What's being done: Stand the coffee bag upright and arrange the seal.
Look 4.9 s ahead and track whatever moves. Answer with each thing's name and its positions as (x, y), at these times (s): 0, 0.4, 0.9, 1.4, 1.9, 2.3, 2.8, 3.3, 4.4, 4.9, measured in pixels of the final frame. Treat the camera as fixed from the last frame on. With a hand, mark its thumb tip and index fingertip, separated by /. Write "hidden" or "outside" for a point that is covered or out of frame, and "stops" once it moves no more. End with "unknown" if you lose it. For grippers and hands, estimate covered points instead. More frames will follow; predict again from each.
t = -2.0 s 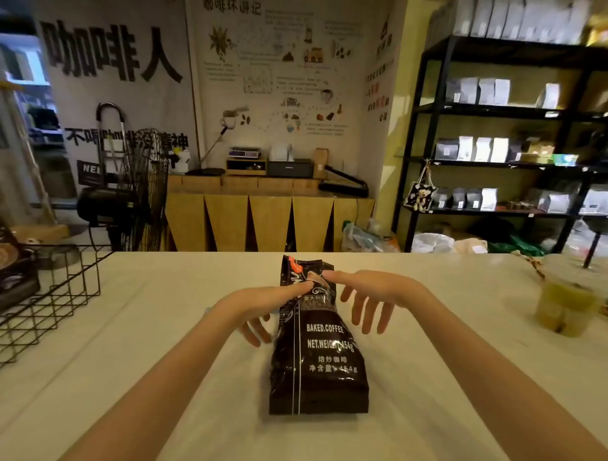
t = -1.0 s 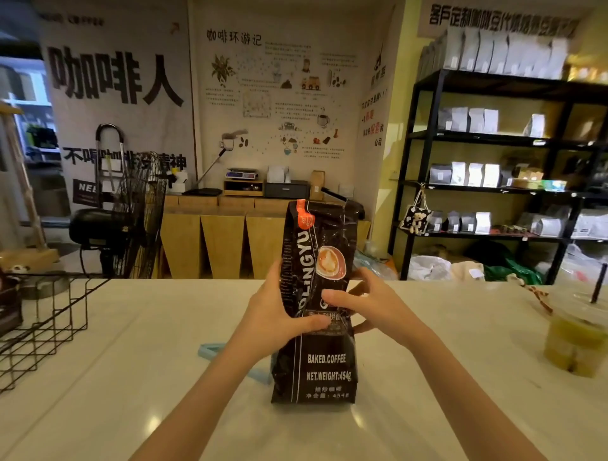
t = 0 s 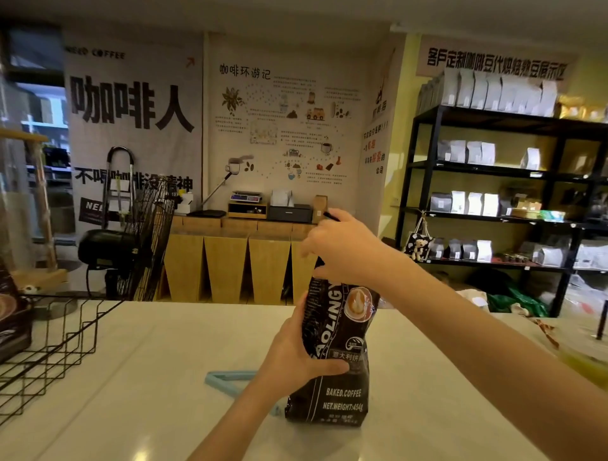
dark brown coffee bag: (336, 333) (347, 333) (364, 330) (355, 333) (366, 343) (362, 345) (358, 344) (352, 340) (347, 348) (344, 347)
left hand: (355, 362)/(322, 289) (320, 313)/(328, 308) (317, 310)/(331, 332) (343, 321)/(331, 319) (342, 335)/(349, 343) (325, 326)/(326, 317) (331, 311)/(338, 312) (322, 289)/(331, 291) (432, 303)/(422, 300) (412, 288)/(375, 290)
right hand: (311, 263)/(298, 251) (325, 258)/(327, 261) (346, 253)/(353, 254) (311, 243)/(335, 252) (324, 220)/(347, 253) (300, 220)/(323, 246) (306, 215)/(321, 245) (395, 207)/(401, 183) (340, 391)/(358, 344) (334, 394)/(356, 341)

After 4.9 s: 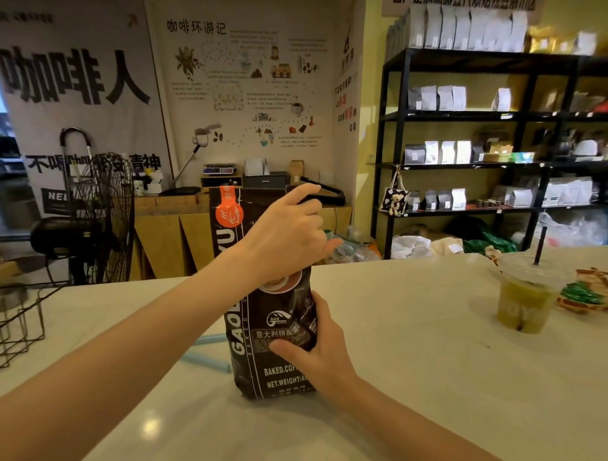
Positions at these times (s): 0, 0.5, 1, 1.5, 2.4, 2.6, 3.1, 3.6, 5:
dark brown coffee bag: (269, 298) (266, 298) (261, 299) (271, 300) (271, 298) (271, 299) (266, 297) (259, 301) (257, 316)
left hand: (340, 234)/(307, 241) (326, 213)/(302, 228) (316, 208)/(291, 226) (313, 237)/(289, 185) (245, 252)/(249, 252) (242, 251)/(249, 256) (222, 230)/(236, 264) (220, 229)/(209, 207) (237, 242)/(246, 248)
right hand: (264, 344)/(290, 292) (281, 330)/(300, 283) (290, 317)/(283, 291) (285, 296)/(285, 274) (288, 256)/(280, 249) (287, 253)/(280, 250) (279, 230)/(276, 236) (273, 232)/(280, 214) (277, 240)/(271, 243)

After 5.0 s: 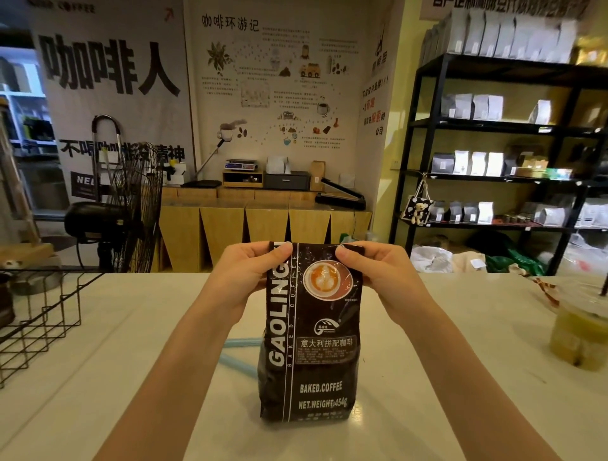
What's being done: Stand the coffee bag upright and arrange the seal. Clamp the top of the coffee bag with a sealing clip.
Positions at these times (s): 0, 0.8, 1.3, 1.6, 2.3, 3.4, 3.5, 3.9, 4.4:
dark brown coffee bag: (311, 329) (312, 327) (312, 328) (313, 331) (313, 334) stops
light blue sealing clip: (239, 354) (239, 354) (227, 302) (235, 230) (332, 258) (344, 259) (342, 261) (353, 266) (352, 265)
left hand: (292, 248)/(300, 255) (219, 346)/(234, 337) (230, 299)/(233, 295) (219, 232)/(227, 225) (306, 263)/(302, 226) (324, 263)/(323, 224) (357, 260)/(358, 223) (364, 258)/(366, 243) (356, 275)/(308, 200)
right hand: (335, 250)/(328, 252) (337, 247)/(329, 254) (342, 251)/(330, 254) (337, 251)/(328, 256) (355, 232)/(337, 222) (355, 263)/(352, 258) (353, 264)/(351, 260) (367, 265)/(352, 255) (360, 267)/(350, 257)

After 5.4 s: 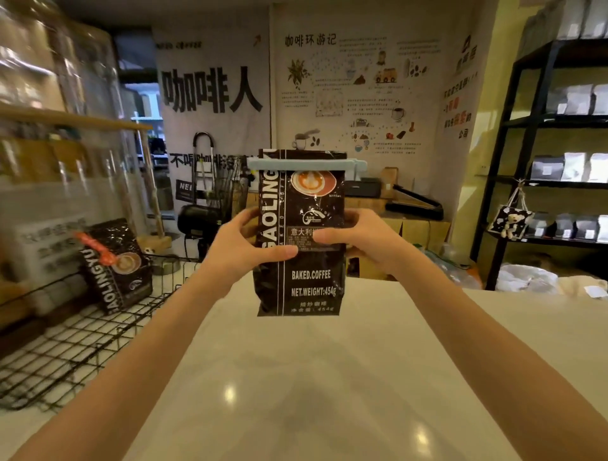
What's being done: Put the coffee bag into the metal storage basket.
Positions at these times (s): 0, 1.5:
dark brown coffee bag: (301, 234) outside
light blue sealing clip: (307, 165) outside
left hand: (296, 252)/(270, 211) (2, 318)/outside
right hand: (310, 235)/(318, 219) (9, 297)/(15, 300)

